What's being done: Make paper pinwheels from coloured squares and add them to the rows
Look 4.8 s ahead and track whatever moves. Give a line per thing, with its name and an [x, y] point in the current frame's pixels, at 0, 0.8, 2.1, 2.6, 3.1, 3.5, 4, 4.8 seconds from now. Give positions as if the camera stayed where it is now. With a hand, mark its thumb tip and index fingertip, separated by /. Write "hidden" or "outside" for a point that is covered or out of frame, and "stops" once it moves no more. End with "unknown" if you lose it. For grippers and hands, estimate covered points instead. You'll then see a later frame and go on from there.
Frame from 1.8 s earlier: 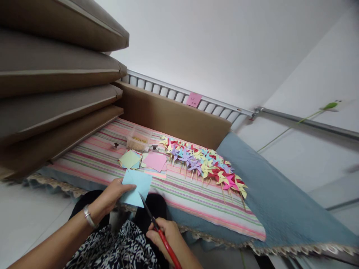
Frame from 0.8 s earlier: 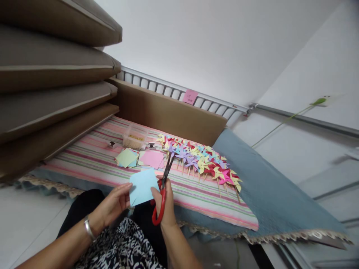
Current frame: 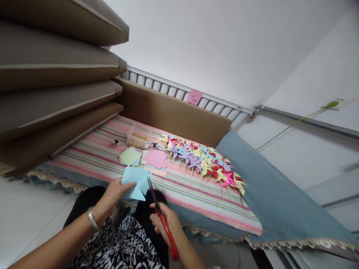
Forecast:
light blue paper square (pinwheel): [136, 183] [136, 183] [149, 180] [173, 179] [175, 179] [163, 175] [148, 176] [147, 181]
red-handled scissors: [160, 214] [161, 224] [160, 164] stops
left hand: [138, 183]/[137, 181] [137, 182]/[137, 181] [150, 179]/[149, 181] [169, 177]/[164, 174] [172, 175]/[173, 174] [158, 174]/[160, 172] [148, 174]/[147, 174] [148, 179]/[147, 177]
right hand: [150, 214]/[150, 206] [153, 229]/[151, 227] [161, 170]/[155, 171] [175, 175]/[175, 175] [182, 183]/[177, 184] [166, 190]/[164, 186] [149, 186]/[147, 186] [151, 183]/[150, 185]

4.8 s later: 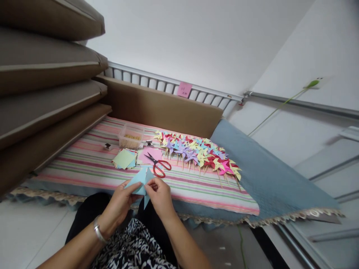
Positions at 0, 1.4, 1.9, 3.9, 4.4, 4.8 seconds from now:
light blue paper square (pinwheel): [143, 184] [146, 195] [143, 195] [141, 199] [144, 208] [147, 205]
left hand: [143, 182]/[143, 180] [144, 191]/[144, 189] [144, 192]/[145, 192] [146, 202]/[144, 201] [145, 210]/[146, 209] [145, 201]/[145, 202]
right hand: [147, 185]/[146, 188] [147, 192]/[150, 181] [147, 191]/[149, 181] [149, 201]/[146, 203] [146, 206]/[144, 188] [147, 204]/[147, 189]

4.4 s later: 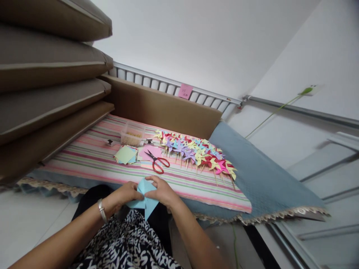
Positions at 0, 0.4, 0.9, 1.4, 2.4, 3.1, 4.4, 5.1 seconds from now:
light blue paper square (pinwheel): [144, 197] [146, 194] [145, 187] [139, 185] [141, 189] [141, 189] [142, 187] [138, 186]
left hand: [145, 198]/[146, 197] [145, 189]/[145, 190] [146, 186]/[147, 187] [141, 183]/[140, 184] [143, 189]/[143, 190] [142, 191]/[142, 191] [146, 186]/[146, 187] [140, 185]/[138, 185]
right hand: [146, 195]/[145, 179] [147, 193]/[147, 180] [146, 185]/[149, 175] [154, 196]/[148, 188] [147, 191]/[145, 193] [148, 189]/[148, 180] [145, 185]/[147, 177] [151, 197]/[145, 194]

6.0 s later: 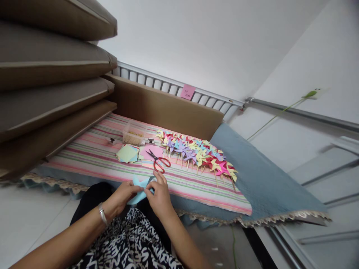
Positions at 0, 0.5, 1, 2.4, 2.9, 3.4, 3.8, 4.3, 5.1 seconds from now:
light blue paper square (pinwheel): [141, 190] [140, 189] [140, 191] [138, 146] [134, 143] [131, 141] [128, 139] stops
left hand: [145, 188]/[144, 188] [143, 188]/[143, 188] [141, 190]/[142, 191] [138, 144]/[140, 147] unknown
right hand: [147, 190]/[146, 191] [149, 188]/[149, 184] [142, 192]/[139, 191] [149, 140]/[151, 140] unknown

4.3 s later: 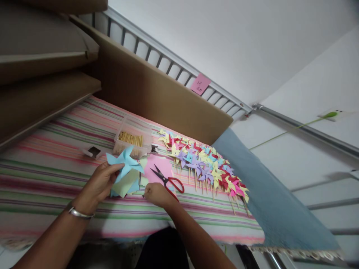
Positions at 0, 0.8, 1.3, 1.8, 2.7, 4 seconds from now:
light blue paper square (pinwheel): [125, 164] [124, 165] [126, 166] [137, 171] [140, 177] [142, 179]
small metal pin: hidden [141, 192] [145, 187] [150, 180] [144, 177] [145, 179]
left hand: [127, 164]/[126, 162] [126, 164]/[125, 164] [129, 165]/[129, 165] [140, 171]/[139, 168] [145, 175]/[145, 173] [146, 178]/[146, 177]
right hand: [147, 196]/[146, 197] [143, 196]/[139, 196] [146, 192]/[140, 192] [154, 181]/[151, 183] [147, 179]/[145, 180] [148, 179]/[149, 181]

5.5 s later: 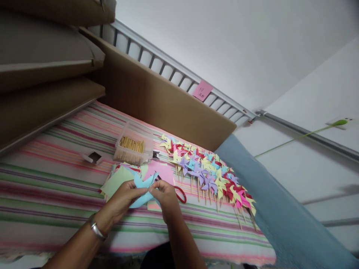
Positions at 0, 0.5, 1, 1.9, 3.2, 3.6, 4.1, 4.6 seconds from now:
light blue paper square (pinwheel): [144, 189] [144, 190] [144, 189] [144, 187] [150, 201] [150, 200] [144, 194] outside
thin wooden stick: hidden hidden hidden hidden hidden hidden [153, 153] outside
left hand: [151, 189]/[153, 187] [150, 189]/[151, 188] [150, 190]/[151, 189] [149, 187]/[150, 183] [151, 205]/[150, 204] [150, 203]/[149, 203] [147, 192]/[144, 195] outside
right hand: [149, 188]/[152, 190] [150, 188]/[152, 190] [150, 188]/[152, 190] [148, 188]/[153, 175] [132, 152]/[130, 151] [130, 148]/[128, 148] [154, 157]/[152, 157] outside

